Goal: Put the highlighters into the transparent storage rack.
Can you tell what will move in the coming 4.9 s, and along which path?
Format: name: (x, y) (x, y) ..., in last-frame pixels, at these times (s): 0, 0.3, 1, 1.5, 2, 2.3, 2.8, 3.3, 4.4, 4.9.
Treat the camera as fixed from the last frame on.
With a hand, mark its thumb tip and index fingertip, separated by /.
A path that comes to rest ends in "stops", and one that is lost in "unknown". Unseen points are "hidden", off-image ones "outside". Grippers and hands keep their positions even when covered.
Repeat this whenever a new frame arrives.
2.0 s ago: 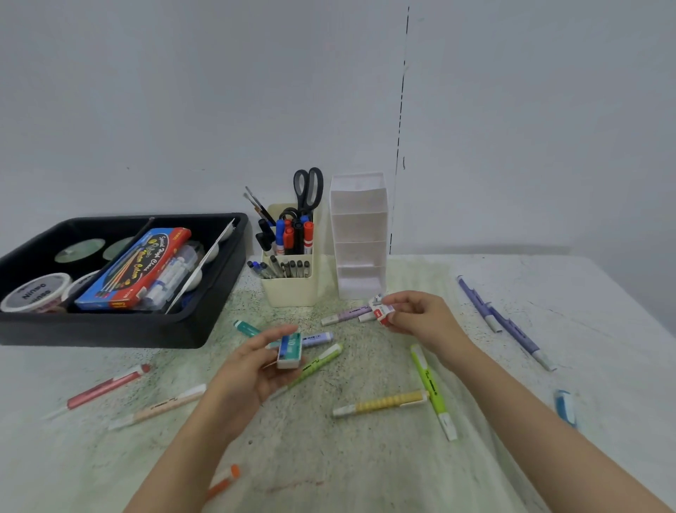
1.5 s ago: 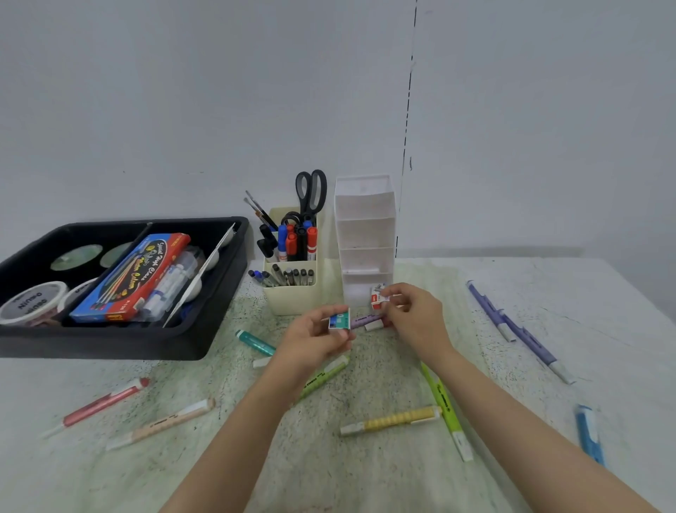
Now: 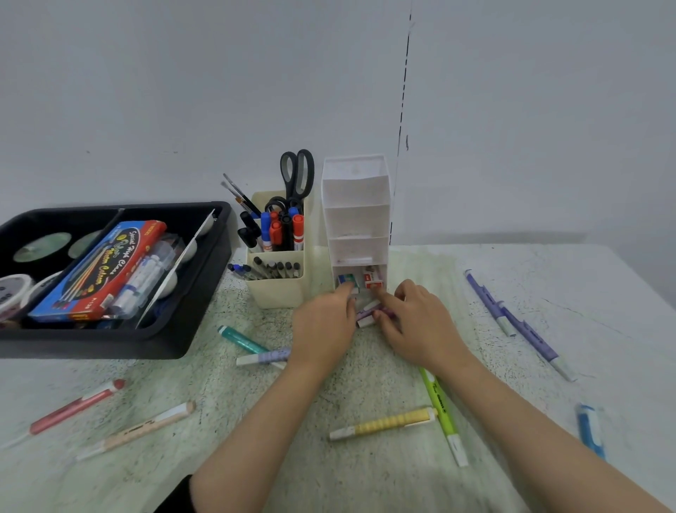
lilac highlighter: (367, 311) (367, 311) (363, 317) (362, 290) (330, 164) (331, 133) (334, 145) (334, 148) (359, 172) (373, 197)
pink highlighter: (369, 320) (369, 320) (381, 318) (396, 307) (428, 180) (396, 161) (380, 194) stops
left hand: (353, 294)/(353, 280) (345, 295)/(343, 263) (352, 316)/(350, 309) (357, 310)/(364, 291) (332, 181)/(321, 95) (334, 148)/(328, 73) (338, 166)/(338, 102) (337, 166)/(335, 100) (358, 187)/(360, 154) (380, 199)/(375, 197)
right hand: (375, 307)/(374, 286) (377, 306)/(373, 287) (403, 319)/(392, 306) (415, 301)/(411, 319) (418, 175)/(417, 177) (392, 158)/(391, 135) (370, 201)/(374, 189) (381, 204)/(380, 183) (379, 194)/(376, 195) (387, 188)/(375, 194)

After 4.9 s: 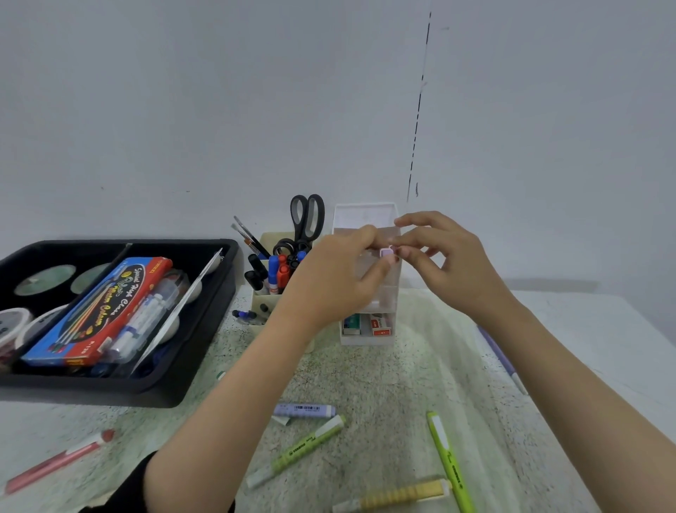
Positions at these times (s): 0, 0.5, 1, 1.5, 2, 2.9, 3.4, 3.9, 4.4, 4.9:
pale green highlighter: (298, 451) (298, 451) (298, 451) (342, 386) (323, 248) (307, 211) (322, 220) (339, 230) (349, 248) (356, 252)
neon green highlighter: (449, 462) (449, 462) (449, 462) (428, 397) (385, 224) (371, 231) (363, 253) (366, 251) stops
left hand: (393, 253)/(387, 250) (384, 245)/(376, 240) (343, 421)/(336, 423) (339, 404)/(349, 393) (323, 222)/(315, 193) (296, 195)/(278, 174) (314, 203)/(301, 185) (339, 225)/(329, 200) (351, 255)/(349, 235) (358, 255)/(349, 247)
right hand: (400, 242)/(387, 246) (399, 243)/(388, 244) (424, 419)/(445, 399) (422, 359)/(422, 353) (387, 200)/(403, 189) (377, 230)/(395, 219) (358, 247)/(378, 250) (366, 255)/(369, 245) (366, 257)/(363, 244) (365, 258)/(371, 245)

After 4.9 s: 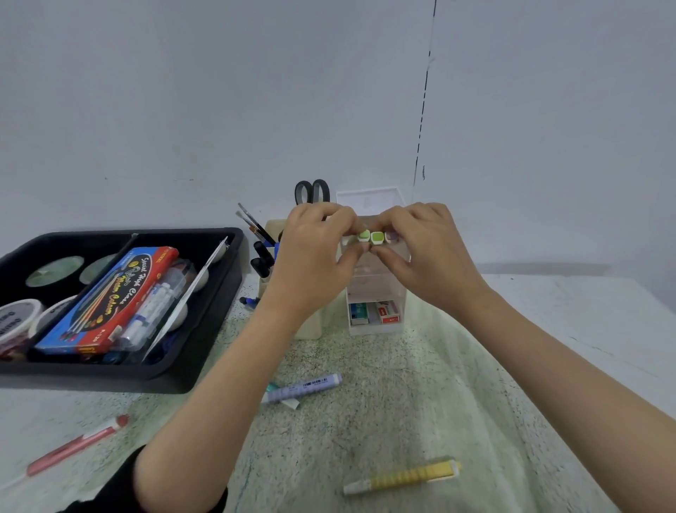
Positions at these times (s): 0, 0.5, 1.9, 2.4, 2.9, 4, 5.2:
periwinkle highlighter: (300, 389) (300, 389) (338, 356) (343, 325) (349, 252) (379, 272) (385, 271)
purple highlighter: hidden hidden (475, 331) (430, 284) (388, 279) (397, 271) (397, 271)
left hand: (364, 239)/(355, 231) (353, 240)/(350, 235) (343, 351)/(355, 336) (347, 295)/(357, 258) (352, 251)/(350, 222) (375, 273)/(373, 269) (341, 372)/(354, 357)
right hand: (372, 242)/(377, 229) (391, 239)/(391, 225) (485, 327)/(479, 325) (429, 275)/(436, 241) (396, 275)/(385, 268) (401, 279)/(410, 232) (571, 360)/(563, 349)

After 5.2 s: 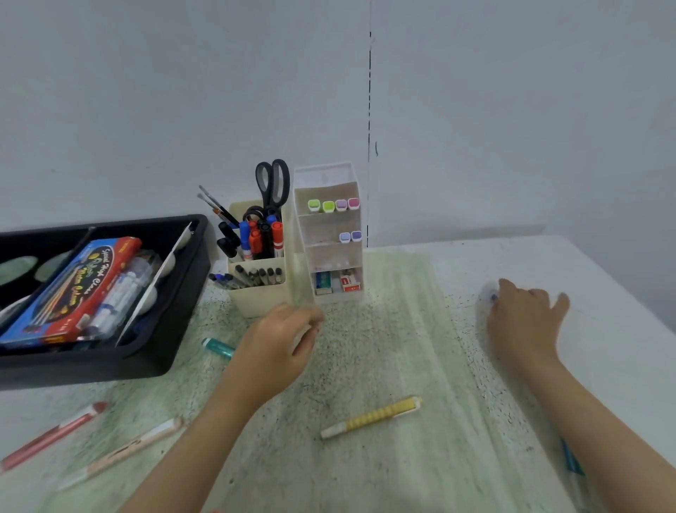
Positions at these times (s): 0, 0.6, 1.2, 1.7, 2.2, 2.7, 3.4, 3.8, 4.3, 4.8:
purple highlighter: (494, 299) (414, 300) (362, 287) (326, 233) (327, 237) (328, 240) stops
teal highlighter: (221, 349) (245, 349) (264, 319) (281, 249) (287, 225) (316, 242) (323, 239) stops
yellow highlighter: (372, 417) (372, 417) (372, 417) (372, 417) (372, 417) (372, 417) (372, 417) (372, 417) (397, 384) (321, 275)
blue highlighter: (573, 461) (573, 461) (573, 461) (573, 461) (573, 461) (573, 461) (573, 461) (573, 461) (605, 490) (379, 312)
left hand: (311, 334)/(322, 319) (244, 357)/(257, 338) (247, 317)/(270, 300) (260, 245)/(265, 207) (281, 229)/(277, 202) (310, 247)/(315, 233) (313, 256)/(324, 224) (390, 374)/(379, 367) (402, 391)/(408, 384) (323, 264)/(320, 244)
right hand: (510, 304)/(504, 296) (427, 303)/(415, 283) (373, 267)/(369, 248) (341, 241)/(337, 235) (332, 240)/(333, 235) (339, 240)/(333, 228) (357, 264)/(341, 231) (498, 327)/(507, 317) (552, 381)/(554, 366) (396, 262)/(406, 262)

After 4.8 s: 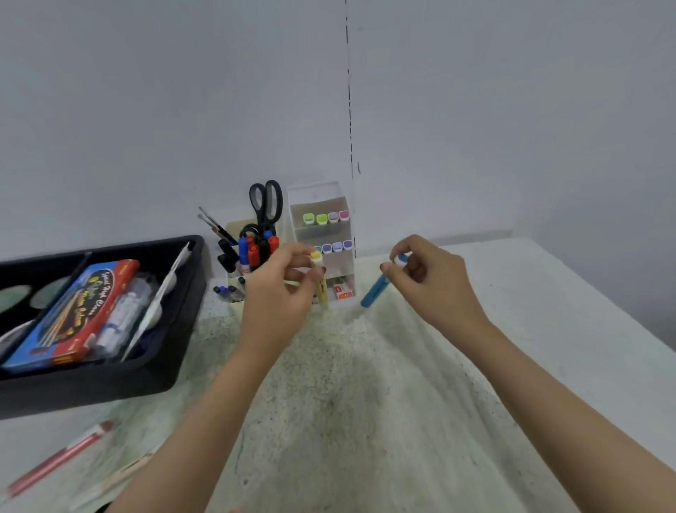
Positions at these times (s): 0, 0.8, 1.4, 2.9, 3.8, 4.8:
yellow highlighter: (320, 278) (326, 264) (338, 273) stops
blue highlighter: (380, 286) (349, 269) stops
coral red highlighter: (53, 462) (53, 462) (53, 462) (9, 490) (183, 371) (300, 251)
pale peach highlighter: (116, 478) (116, 478) (116, 478) (116, 478) (272, 379) (324, 268)
left hand: (321, 268)/(317, 250) (326, 269)/(323, 260) (336, 277)/(336, 274) (106, 462)/(121, 431) (202, 374)/(206, 357) (298, 265)/(301, 243)
right hand: (385, 262)/(393, 262) (350, 280)/(355, 273) (352, 272)/(346, 266) (212, 431)/(208, 413) (298, 353)/(306, 345) (332, 273)/(330, 271)

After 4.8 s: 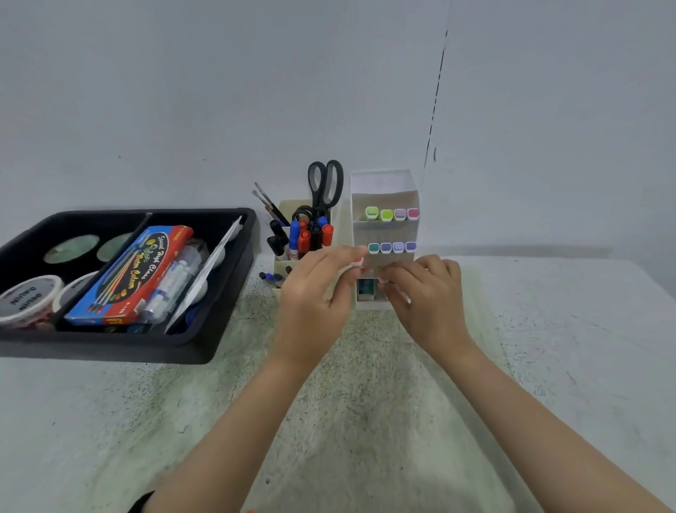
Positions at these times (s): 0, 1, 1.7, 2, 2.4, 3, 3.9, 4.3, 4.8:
coral red highlighter: (359, 255) (372, 276) stops
orange highlighter: outside outside outside outside (277, 476) (379, 274) (361, 274) (361, 275) (354, 276)
left hand: (353, 267)/(361, 244) (365, 280)/(369, 276) (299, 375)/(311, 351) (224, 439)/(237, 414) (229, 430)/(240, 410) (361, 345)/(354, 298) (373, 330)/(359, 286) (373, 333)/(358, 285) (345, 244)/(333, 194)
right hand: (388, 277)/(385, 274) (395, 287)/(385, 266) (367, 338)/(365, 299) outside/(225, 505) (271, 497)/(268, 479) (388, 288)/(383, 274) (362, 279)/(363, 275) (367, 280)/(362, 270) (373, 215)/(375, 199)

